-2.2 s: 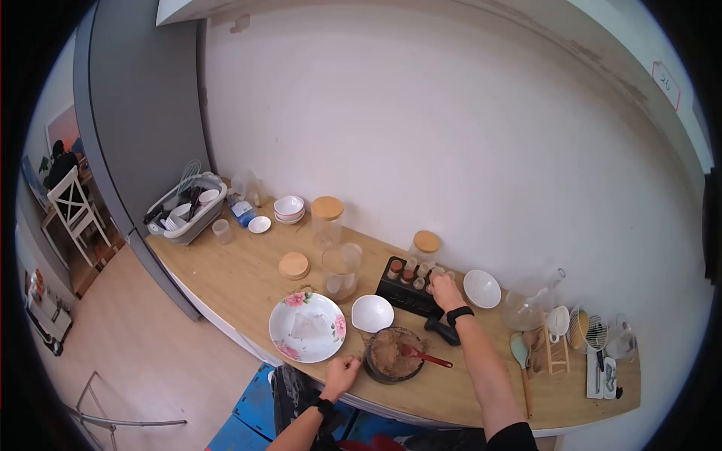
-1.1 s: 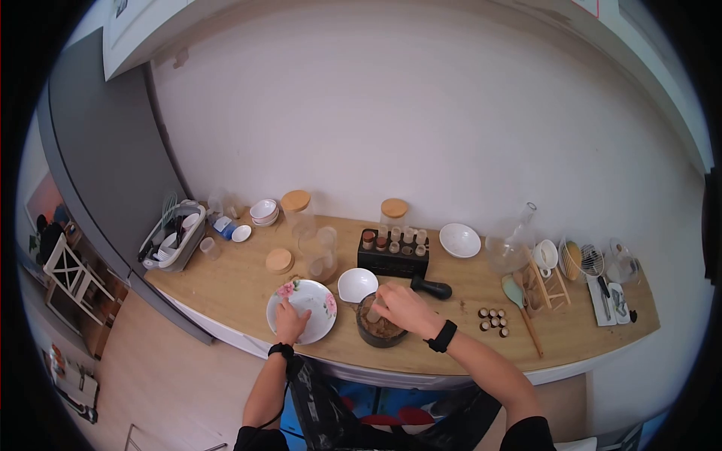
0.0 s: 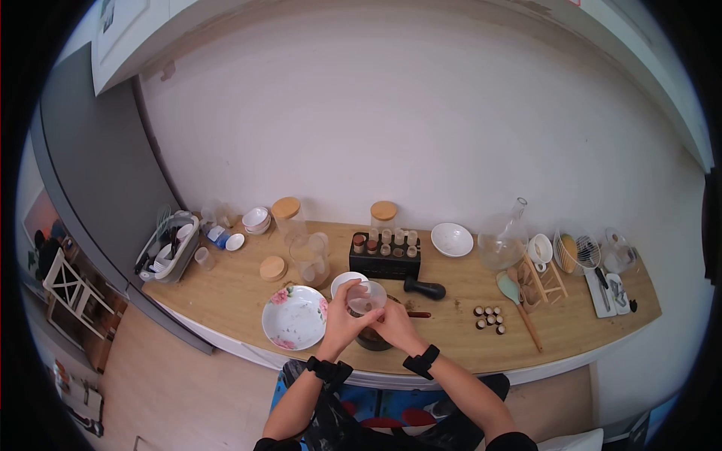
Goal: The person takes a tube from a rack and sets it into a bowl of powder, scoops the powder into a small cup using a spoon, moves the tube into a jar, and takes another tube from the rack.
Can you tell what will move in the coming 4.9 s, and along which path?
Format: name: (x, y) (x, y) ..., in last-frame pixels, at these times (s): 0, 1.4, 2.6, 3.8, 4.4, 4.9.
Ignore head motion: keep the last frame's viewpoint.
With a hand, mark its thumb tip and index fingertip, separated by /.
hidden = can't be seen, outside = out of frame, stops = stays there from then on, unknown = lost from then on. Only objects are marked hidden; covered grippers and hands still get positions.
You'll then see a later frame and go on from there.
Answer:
red spoon: (416, 315) (408, 311) (418, 307) (405, 277) (399, 276) (427, 265)
right hand: (366, 316)/(369, 301) (410, 314)/(408, 305) (432, 300)/(429, 300) (424, 269)/(419, 267) (417, 275)/(412, 270) (452, 260)/(448, 260)

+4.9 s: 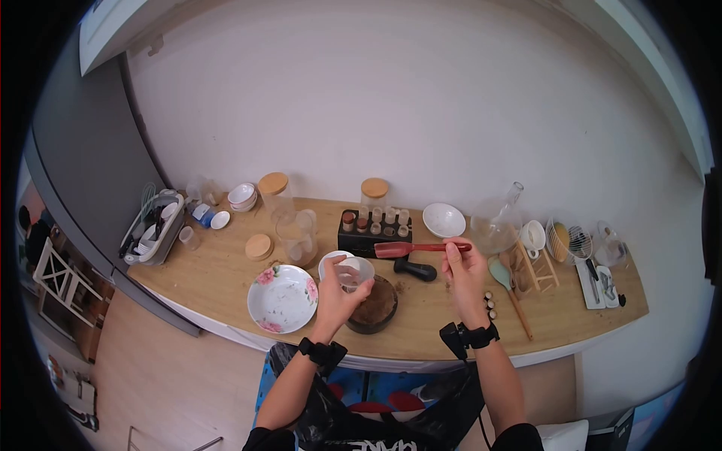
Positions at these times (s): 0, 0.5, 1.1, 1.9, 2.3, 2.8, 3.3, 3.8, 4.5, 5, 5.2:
red spoon: (421, 247) (399, 294) (407, 296) (424, 253) (403, 257) (401, 256) (393, 258) (385, 265) (405, 291) (408, 293) (419, 287)
right hand: (450, 243)/(445, 243) (399, 297)/(405, 291) (415, 287)/(414, 290) (453, 238)/(445, 244) (428, 242)/(422, 247) (418, 242)/(415, 246) (410, 248)/(407, 249) (401, 260)/(396, 257) (414, 289)/(414, 287) (423, 284)/(419, 287) (441, 276)/(435, 280)

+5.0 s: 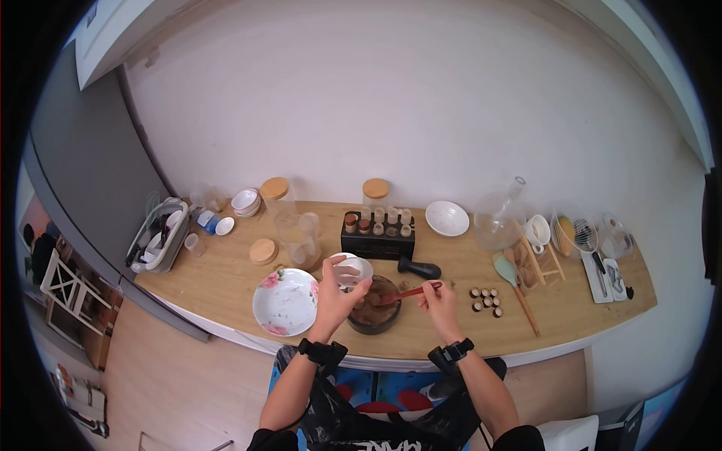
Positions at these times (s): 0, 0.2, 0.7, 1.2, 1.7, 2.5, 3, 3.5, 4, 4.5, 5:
clear plastic tube: (359, 302) hidden hidden hidden hidden hidden (356, 301) (360, 297) (364, 293) (365, 285) (358, 272)
clear plastic funnel cup: (354, 274) (353, 275) (351, 276) (350, 275) (353, 275) (351, 275) (350, 275) (350, 282) (323, 267) (282, 303) (279, 308)
red spoon: (411, 293) (420, 287) (418, 252) (400, 256) (401, 257) (401, 294) stops
left hand: (368, 282)/(346, 260) (369, 282)/(345, 260) (370, 283)/(345, 261) (370, 282)/(345, 259) (371, 283)/(346, 261) (369, 282)/(346, 259) (367, 282)/(344, 260) (371, 298)/(345, 267) (341, 272)/(323, 256) (297, 297)/(277, 295) (294, 300)/(276, 306)
right hand: (425, 283)/(422, 287) (443, 274)/(437, 279) (452, 235)/(444, 242) (424, 242)/(418, 247) (423, 241)/(417, 246) (413, 288)/(412, 288) (411, 290)/(430, 276) (356, 306)/(365, 287) (353, 298)/(361, 286) (365, 279)/(370, 277) (355, 261)/(363, 262)

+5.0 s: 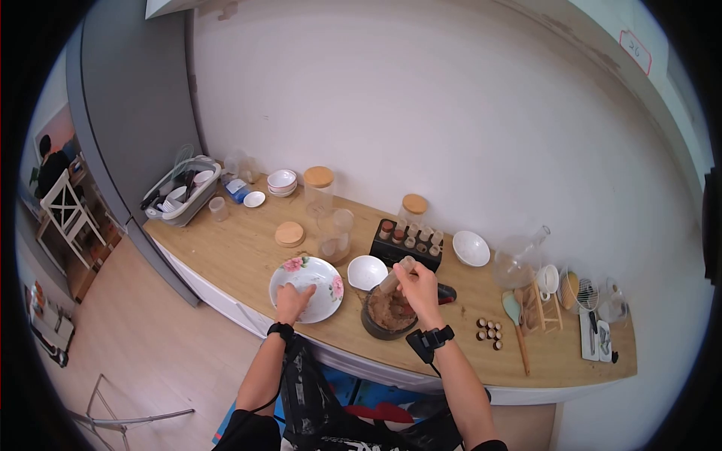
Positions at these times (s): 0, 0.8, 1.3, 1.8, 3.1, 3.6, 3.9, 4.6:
clear plastic tube: (395, 276) (390, 272) (397, 271) (400, 273) (395, 276) (403, 270) (370, 254) (315, 204)
left hand: (314, 289)/(293, 291) (308, 295)/(286, 281) (312, 291)/(291, 277) (310, 292)/(292, 279) (369, 293)/(361, 274) (383, 272)/(399, 270) (355, 262)/(373, 262) (296, 205)/(295, 207)
right hand: (396, 266)/(400, 268) (383, 263)/(393, 266) (392, 262)/(403, 263) (395, 261)/(405, 269) (397, 269)/(404, 264) (400, 266)/(405, 258) (428, 295)/(431, 283) (434, 339)/(433, 339)

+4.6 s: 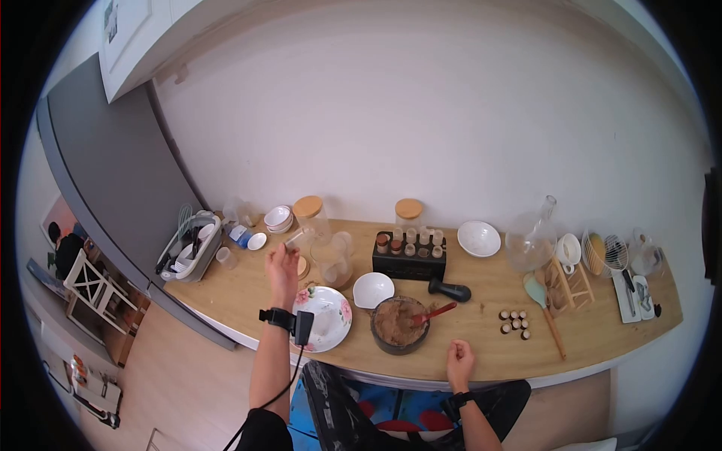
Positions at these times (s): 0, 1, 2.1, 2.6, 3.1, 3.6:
clear plastic tube: (298, 239) (311, 238) (309, 241) (312, 243) (303, 242) (321, 271)
left hand: (280, 245)/(281, 246) (318, 238)/(305, 229) (318, 238)/(304, 229) (320, 241)/(310, 231) (312, 244)/(295, 230) (319, 272)/(325, 272)
right hand: (453, 344)/(452, 343) (448, 347)/(448, 345) (451, 341)/(450, 340) (458, 343)/(456, 342) (474, 331)/(472, 330) (385, 278)/(390, 260)

